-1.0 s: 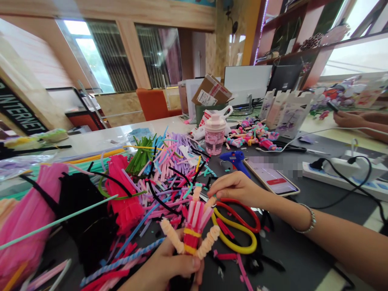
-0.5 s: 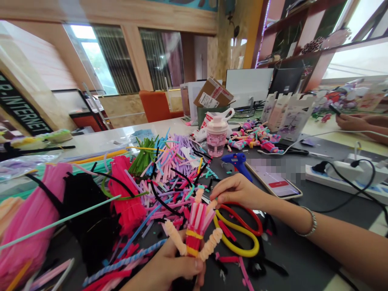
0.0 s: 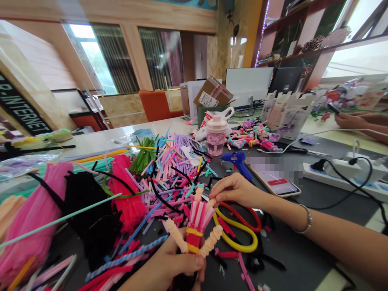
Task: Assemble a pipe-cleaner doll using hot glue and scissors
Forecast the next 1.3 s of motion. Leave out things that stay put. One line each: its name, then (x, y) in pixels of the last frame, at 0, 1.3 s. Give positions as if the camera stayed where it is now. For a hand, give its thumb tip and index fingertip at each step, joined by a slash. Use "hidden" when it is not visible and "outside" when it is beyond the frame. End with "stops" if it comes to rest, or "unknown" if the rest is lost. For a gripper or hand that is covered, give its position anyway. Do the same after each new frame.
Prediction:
right hand: (215, 203)/(211, 199) (217, 194)/(205, 185)

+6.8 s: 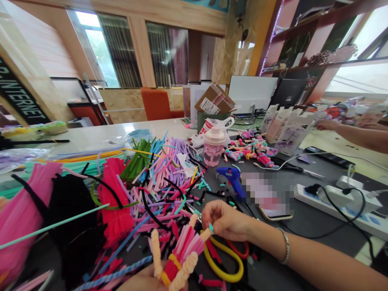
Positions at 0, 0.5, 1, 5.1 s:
pink pipe-cleaner doll: (175, 267) (168, 253) (156, 261) (160, 248)
right hand: (216, 237)/(207, 222) (214, 228)/(202, 216) (214, 228)/(215, 219) unknown

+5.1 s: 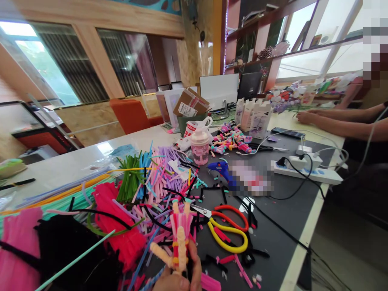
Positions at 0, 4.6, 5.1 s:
pink pipe-cleaner doll: (180, 249) hidden (217, 280)

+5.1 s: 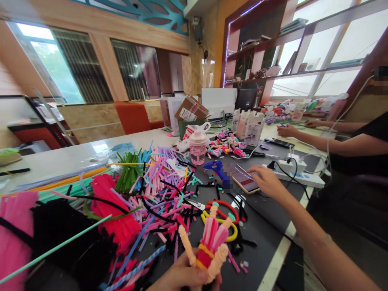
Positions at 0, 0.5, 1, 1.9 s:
pink pipe-cleaner doll: (206, 255) (204, 254) (203, 249) (196, 244)
left hand: (205, 276)/(214, 270) (203, 289)/(211, 269) outside/(212, 269) (204, 290)/(207, 257)

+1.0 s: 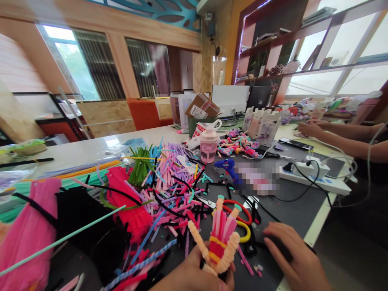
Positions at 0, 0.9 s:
pink pipe-cleaner doll: (217, 247) (209, 241)
left hand: outside/(226, 268) (220, 288)/(221, 255)
right hand: (269, 238)/(264, 230) (262, 243)/(257, 216)

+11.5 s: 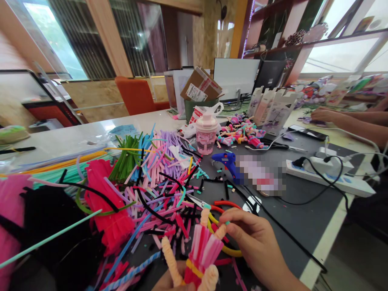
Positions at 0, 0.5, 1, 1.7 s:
pink pipe-cleaner doll: (195, 269) (196, 267) (190, 263) (190, 279)
right hand: (222, 224)/(218, 224) (223, 221)/(218, 215) (240, 214)/(232, 211) (207, 204)/(199, 198)

